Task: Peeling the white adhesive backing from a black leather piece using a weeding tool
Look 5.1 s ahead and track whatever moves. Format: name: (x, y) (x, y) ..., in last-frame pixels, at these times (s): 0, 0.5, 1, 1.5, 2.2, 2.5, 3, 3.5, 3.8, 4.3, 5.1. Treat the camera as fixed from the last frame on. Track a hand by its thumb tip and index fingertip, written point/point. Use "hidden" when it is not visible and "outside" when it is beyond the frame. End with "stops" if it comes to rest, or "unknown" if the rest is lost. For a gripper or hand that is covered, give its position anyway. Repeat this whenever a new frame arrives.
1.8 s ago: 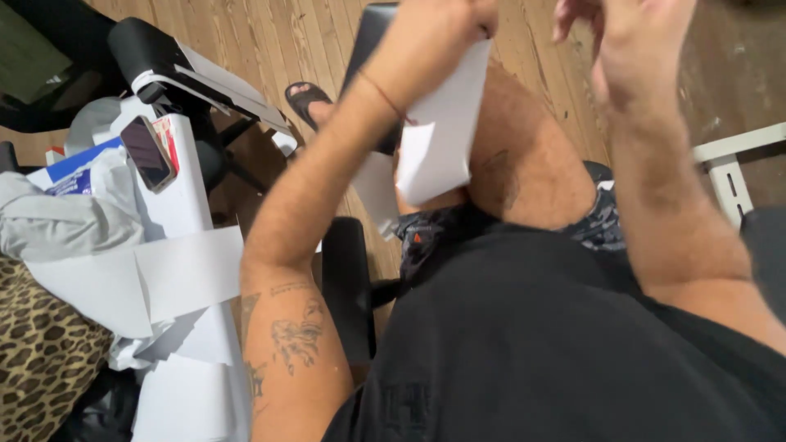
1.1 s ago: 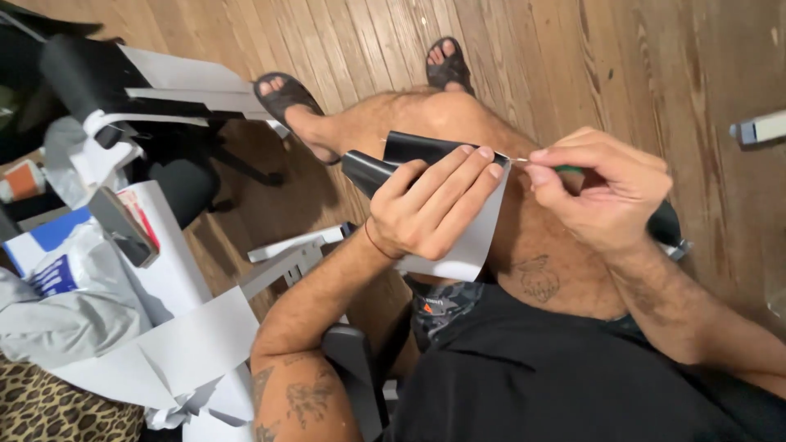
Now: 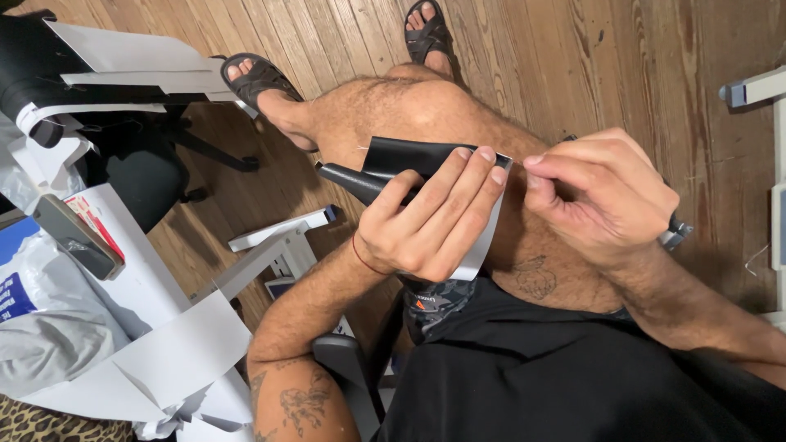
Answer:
black leather piece with white backing: (430, 178) (433, 177) (435, 172) (434, 174) (436, 175) (437, 177) (438, 181) (440, 180) (441, 180) (442, 180) (448, 189)
green-handled weeding tool: (519, 163) hidden hidden hidden (524, 165) (520, 164) (518, 163) (523, 155) (606, 145) (589, 154) (561, 168)
left hand: (485, 196)/(497, 170) (487, 188)/(498, 168) (492, 181)/(502, 163) (491, 178)/(501, 166) (491, 184)/(502, 166) (490, 188)/(501, 169) (493, 191)/(504, 171) (488, 196)/(506, 169) (499, 187)/(509, 176) (500, 201)/(509, 181) (506, 229)/(513, 220)
right hand: (525, 164)/(529, 159) (528, 158)/(528, 157) (535, 169)/(549, 160) (530, 174)/(535, 164) (527, 175)/(534, 168) (530, 177)/(528, 164) (524, 172)/(526, 165) (531, 157)/(536, 154) (577, 136)/(576, 132) (521, 156)/(525, 161) (524, 184)/(516, 190)

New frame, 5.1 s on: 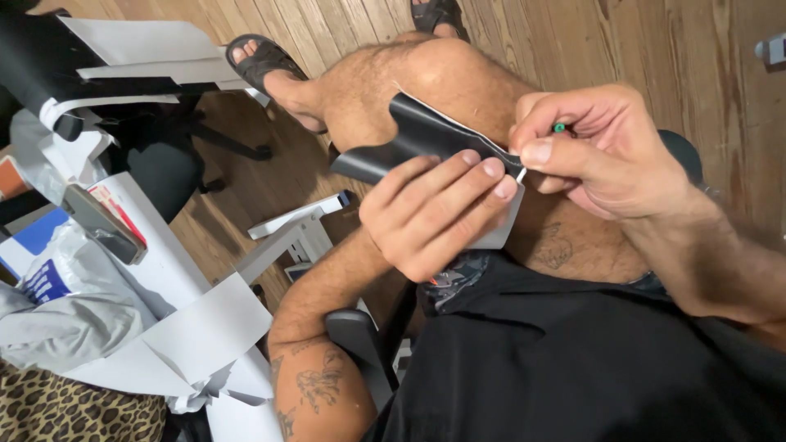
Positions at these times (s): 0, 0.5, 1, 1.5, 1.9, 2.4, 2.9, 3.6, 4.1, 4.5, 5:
black leather piece with white backing: (442, 157) (429, 273) outside outside outside outside outside outside outside outside outside
green-handled weeding tool: (560, 128) (559, 221) (556, 321) outside (544, 436) (539, 427) (532, 424) (514, 428) (507, 400) (509, 393) (530, 430)
left hand: (503, 195)/(509, 184) (482, 297)/(465, 274) outside/(451, 435) outside outside outside outside outside outside outside outside
right hand: (522, 148)/(514, 154) (479, 256)/(489, 261) (570, 349)/(466, 265) (523, 437)/outside outside/(516, 409) (504, 429)/(509, 405) (502, 433)/(507, 399) (498, 441)/(490, 415) (494, 420)/(485, 386) (500, 411)/(487, 377) (503, 437)/(508, 410)

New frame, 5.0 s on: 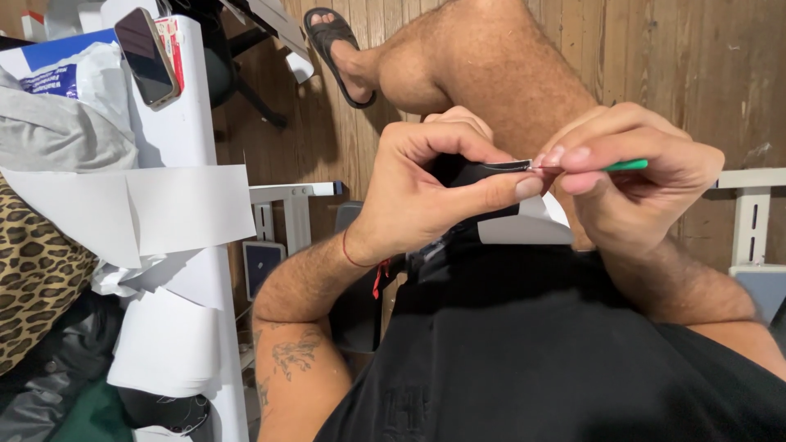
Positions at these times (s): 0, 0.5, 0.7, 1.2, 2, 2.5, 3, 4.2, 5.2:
black leather piece with white backing: (494, 192) (493, 195) (493, 196) (495, 198) (489, 197) (485, 198) (487, 201) (515, 178) (627, 320)
green-handled weeding tool: (592, 167) (591, 168) (590, 170) (586, 161) (588, 173) (594, 177) (593, 174) hidden outside
left hand: (534, 188)/(520, 172) (535, 194)/(517, 179) (537, 195)/(519, 180) (537, 198)/(518, 183) (532, 186)/(518, 173) (535, 188)/(518, 178) (536, 193)/(517, 178) (534, 142)/(517, 120) (619, 266)/(611, 248)
right hand: (566, 174)/(570, 164) (567, 171)/(566, 167) (565, 172)/(566, 168) (567, 169)/(561, 161) (553, 177)/(559, 167) (560, 174)/(569, 172) (559, 164)/(564, 170) (539, 144)/(541, 111) (671, 149)/(684, 138)

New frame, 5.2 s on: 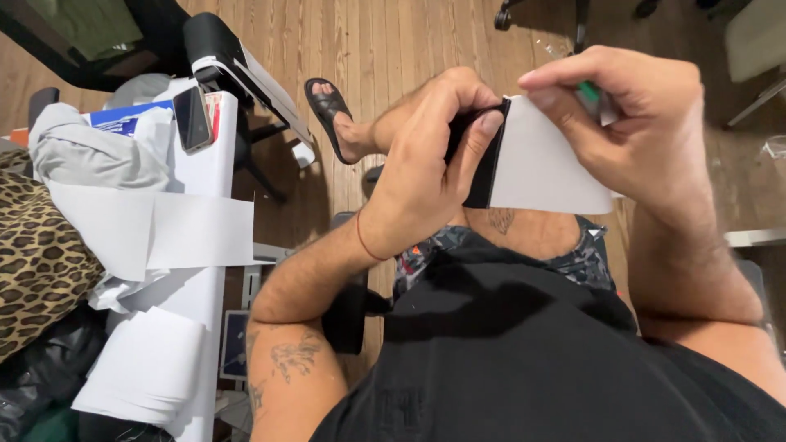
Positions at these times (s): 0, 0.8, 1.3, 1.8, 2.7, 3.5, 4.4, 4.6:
black leather piece with white backing: (510, 157) (465, 131) (469, 100) (472, 106) (468, 107) stops
green-handled weeding tool: (589, 93) (516, 58) (493, 47) (500, 87) (494, 84) (482, 82) (489, 76) (487, 75)
left hand: (493, 113)/(493, 115) (461, 99)/(462, 101) (458, 76)/(461, 76) (460, 79)/(466, 84) (456, 81)/(463, 85) stops
right hand: (527, 89)/(530, 81) (501, 45)/(500, 78) (483, 46)/(482, 43) (492, 87)/(495, 88) (489, 80)/(491, 86) (480, 80)/(474, 86) (488, 70)/(484, 82) (485, 68)/(481, 79)

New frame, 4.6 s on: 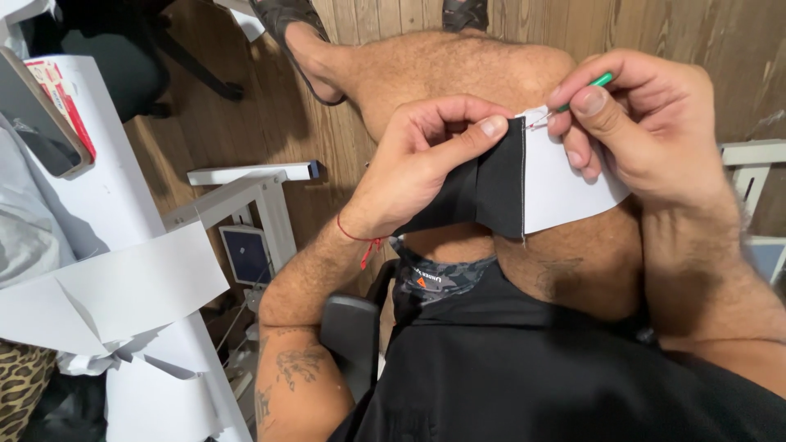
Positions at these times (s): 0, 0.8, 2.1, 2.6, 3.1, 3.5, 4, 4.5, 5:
green-handled weeding tool: (572, 101) (570, 102) (570, 112) (568, 110) (553, 123) (571, 109) (566, 113) stops
right hand: (571, 91)/(556, 97) (576, 93)/(559, 99) (579, 111)/(561, 106) (571, 107)/(557, 103) (557, 115)/(539, 118) (578, 101)/(560, 106) (573, 104)/(555, 109) stops

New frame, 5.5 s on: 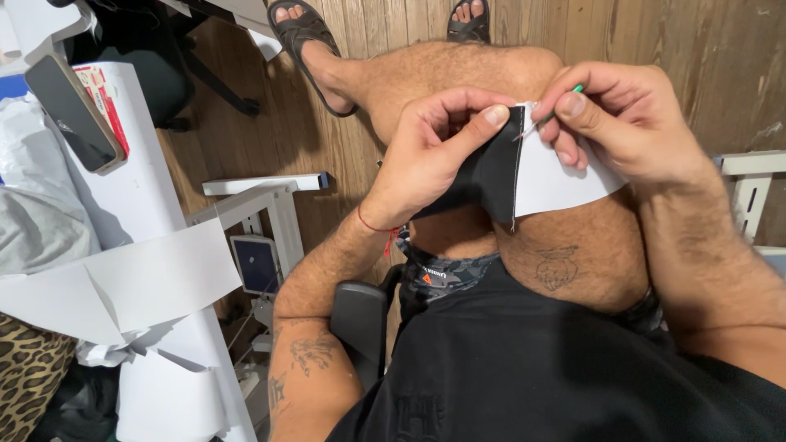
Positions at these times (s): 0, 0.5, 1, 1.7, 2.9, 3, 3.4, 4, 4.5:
black leather piece with white backing: (516, 163) (518, 151) (536, 113) (534, 117) (542, 127) (542, 125) (535, 126) (532, 130) (542, 130)
green-handled weeding tool: (550, 114) (589, 80) (678, 84) (588, 141) (617, 148) (615, 149) (598, 150) (594, 147) (603, 152)
left hand: (502, 115)/(517, 106) (497, 110)/(507, 95) (537, 187)/(521, 156) (528, 167)/(523, 158) (548, 163)/(542, 166) (545, 162)/(542, 166) (539, 160)/(533, 168) (534, 162)/(532, 168) (547, 184)/(530, 175)
right hand: (558, 103)/(537, 111) (599, 69)/(577, 74) (697, 75)/(658, 73) (598, 131)/(573, 137) (648, 146)/(609, 133) (644, 147)/(606, 140) (625, 148)/(592, 139) (620, 141)/(588, 136) (645, 144)/(609, 140)

